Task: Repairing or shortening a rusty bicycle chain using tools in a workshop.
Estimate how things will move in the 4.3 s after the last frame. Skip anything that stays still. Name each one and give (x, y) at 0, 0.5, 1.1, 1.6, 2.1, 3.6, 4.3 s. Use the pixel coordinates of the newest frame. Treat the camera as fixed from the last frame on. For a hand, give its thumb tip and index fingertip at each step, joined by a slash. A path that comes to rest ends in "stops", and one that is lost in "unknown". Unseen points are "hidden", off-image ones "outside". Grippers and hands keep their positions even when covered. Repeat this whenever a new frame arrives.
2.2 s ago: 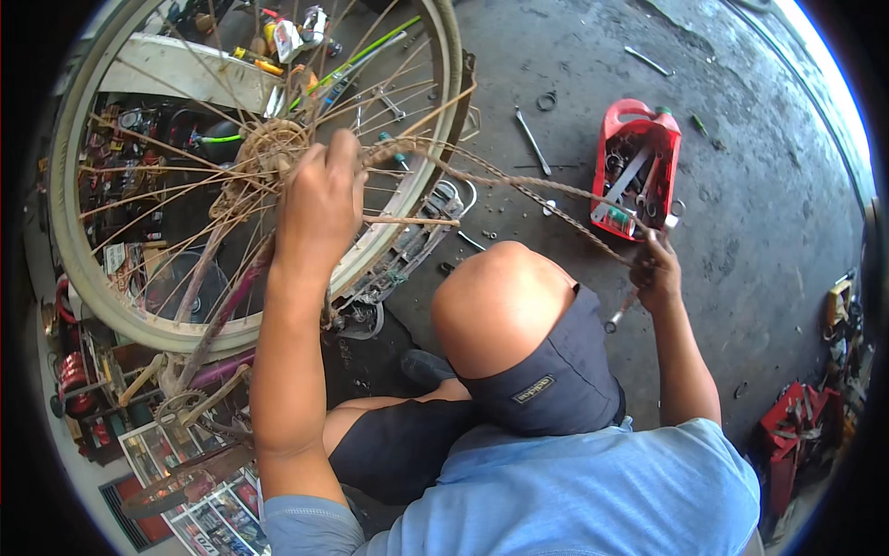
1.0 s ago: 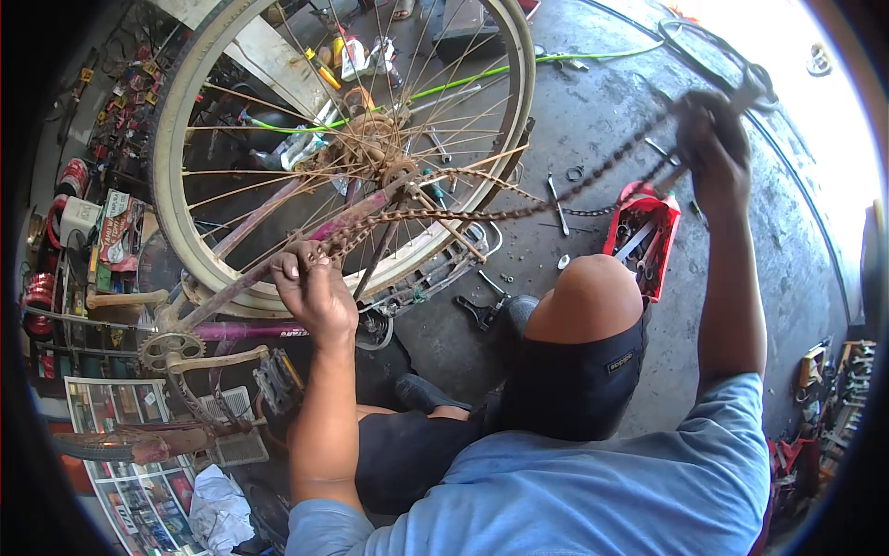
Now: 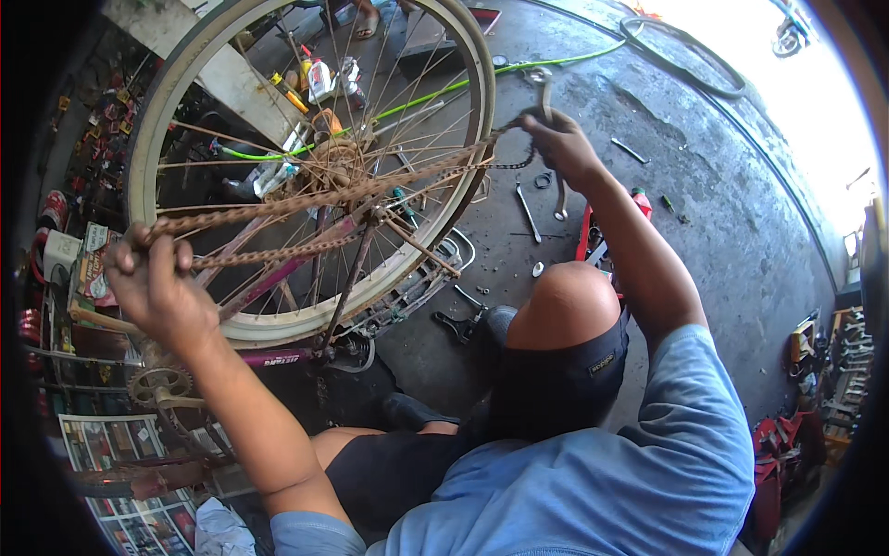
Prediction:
rusty bicycle chain: (333, 199) (270, 226) (308, 202) (407, 177) (486, 228) (462, 259) (443, 256)
large silver ring wrench: (551, 142) (438, 160) (450, 216) (525, 240) (552, 273) (549, 271) hidden
left hand: (162, 235)/(133, 254) (97, 215)/(78, 229) (259, 119)/(251, 102) (369, 99)/(365, 84) (429, 161)/(445, 150) (516, 310)/(509, 303) (494, 422)/(489, 412)
right hand: (523, 119)/(516, 120) (434, 179)/(437, 163) (425, 252)/(424, 231) (496, 265)/(498, 267) (538, 295)/(539, 302) (534, 307)/(541, 302) (540, 360)/(543, 353)

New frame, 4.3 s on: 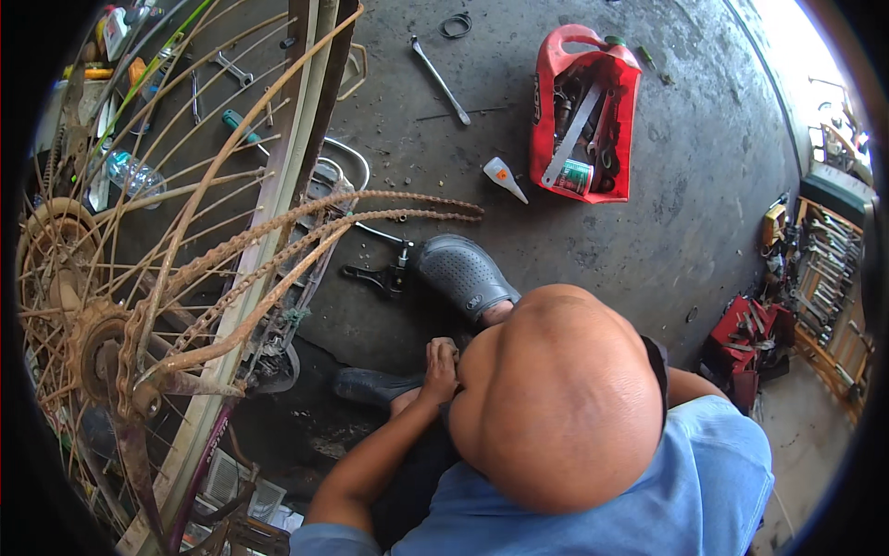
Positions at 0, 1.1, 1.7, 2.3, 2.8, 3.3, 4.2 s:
rusty bicycle chain: (317, 207) (357, 260) (355, 208) stops
left hand: (463, 361)/(453, 351) (364, 370)/(348, 350) (402, 229)/(388, 227) (444, 250)/(433, 231) (691, 175)/(690, 150) (618, 225)/(631, 206) (591, 166)/(557, 146)
right hand: (521, 345)/(520, 322) (585, 321)/(590, 295) (517, 239)/(505, 223) (591, 304)/(594, 292) (615, 335)/(614, 324) (719, 290)/(722, 283) unknown

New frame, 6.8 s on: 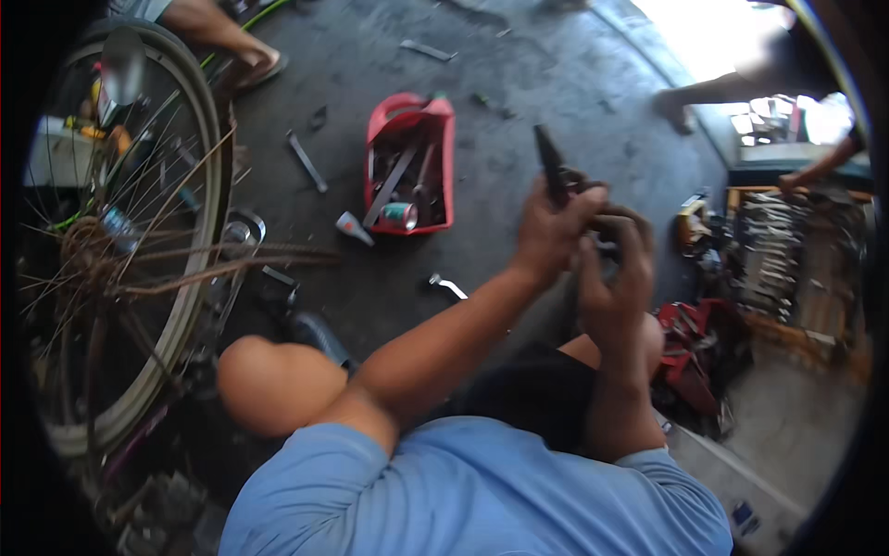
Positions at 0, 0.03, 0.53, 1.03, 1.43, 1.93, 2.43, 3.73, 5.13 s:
red-handled pliers: (558, 178) (554, 180) (560, 355) (562, 290) (371, 266) (374, 284) (330, 270) stops
left hand: (614, 188)/(602, 179) (602, 190)/(588, 179) (625, 378)/(684, 318) (545, 284)/(524, 196) (397, 282)/(376, 243) (373, 298)/(365, 274) (351, 286)/(343, 269) (338, 292)/(332, 289) (333, 299)/(319, 295)
right hand: (606, 239)/(613, 217) (593, 240)/(602, 219) (594, 370)/(626, 334) (637, 312)/(638, 280) (405, 265)/(383, 238) (478, 283)/(478, 256) (472, 300)/(469, 282) (438, 279)/(431, 269) (463, 301)/(466, 274)

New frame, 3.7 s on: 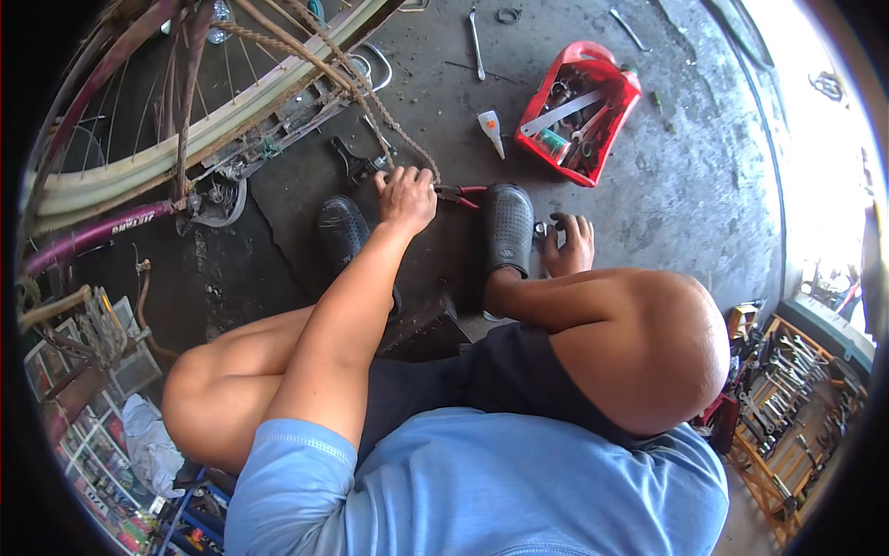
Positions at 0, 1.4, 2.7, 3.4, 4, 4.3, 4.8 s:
large silver ring wrench: (551, 239) (558, 255) (568, 250) (562, 240) (563, 236) (560, 215) (550, 200)
left hand: (434, 186)/(428, 180) (425, 189)/(412, 178) (358, 183)/(349, 168) (404, 195)/(398, 190) (412, 177)/(408, 171) (414, 155)/(416, 151) (420, 156)/(423, 149)
right hand: (552, 230)/(554, 216) (551, 267)/(568, 243) (552, 250)/(565, 234) (560, 256)/(571, 244) (562, 253)/(571, 241) (559, 232)/(567, 218) (550, 216)/(557, 200)

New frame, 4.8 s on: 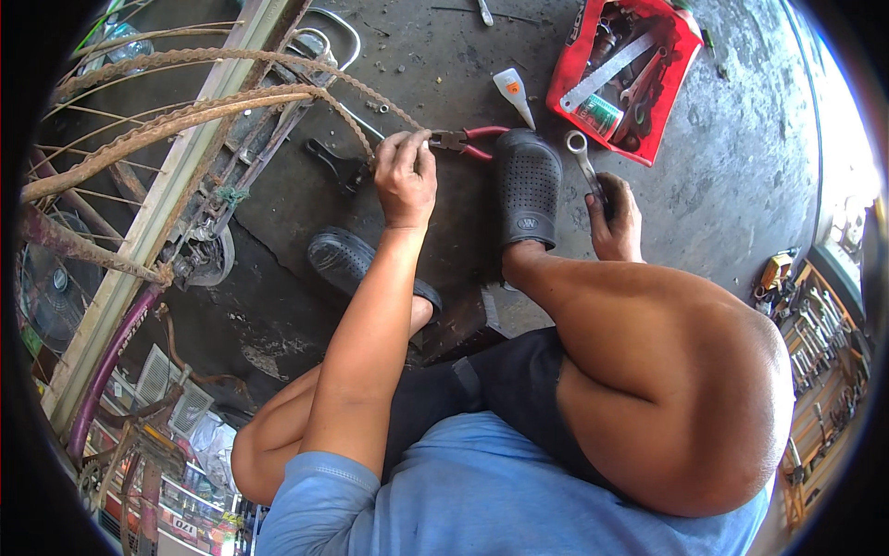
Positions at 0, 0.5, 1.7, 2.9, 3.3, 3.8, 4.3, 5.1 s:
rusty bicycle chain: (322, 68) (319, 67) (328, 74) (332, 76) (330, 78) (321, 55) (298, 34) (313, 57)
large silver ring wrench: (594, 181) (499, 138) (452, 128) (446, 125) (526, 66) (615, 79) (620, 194) (620, 194)
red plastic tool container: (624, 78) (624, 78) (624, 78) (624, 78) (624, 78) (661, 34) (653, 49) (653, 49)
left hand: (422, 142)/(424, 132) (430, 142)/(425, 134) (431, 145)/(421, 142) (431, 146)/(421, 147) (409, 147)/(402, 144) (436, 145)/(428, 136) (411, 146)/(402, 145) (423, 151)/(417, 152)
right hand: (594, 196)/(601, 176) (518, 166)/(499, 127) (503, 138)/(450, 124) (479, 130)/(446, 118) (529, 77)/(527, 64) (624, 111)/(631, 93) (626, 171)/(632, 141) (482, 149)/(476, 134)

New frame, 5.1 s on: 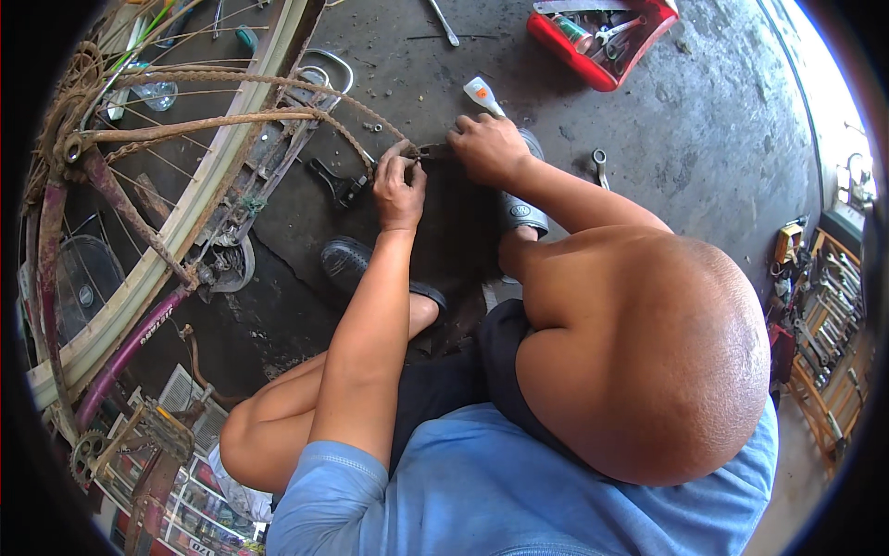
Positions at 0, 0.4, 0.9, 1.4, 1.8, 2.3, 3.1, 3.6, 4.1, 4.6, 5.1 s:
rusty bicycle chain: (317, 90) (322, 94) (320, 100) (318, 98) (320, 100) (311, 98) (357, 99) (377, 119) (377, 120) (376, 117) (366, 106)
large silver ring wrench: (603, 174) (603, 174) (605, 182) (613, 194) (612, 196) (620, 166) (433, 164) (444, 166) (442, 173) (448, 161) (436, 117)
left hand: (417, 163)/(411, 164) (399, 157)/(392, 166) (408, 159)/(403, 155) (416, 155)/(413, 152) (414, 159)/(411, 156) (417, 161)/(413, 155) (428, 155)/(424, 152) stops
right hand: (468, 155)/(462, 144) (477, 158)/(471, 140) (589, 183)/(595, 161) (605, 204)/(624, 183) (605, 211)/(622, 195) (616, 185)/(623, 175) (437, 184)/(441, 182) (447, 185)/(450, 186) (448, 187)/(452, 192) (441, 182)/(452, 183) (422, 152)/(434, 152)

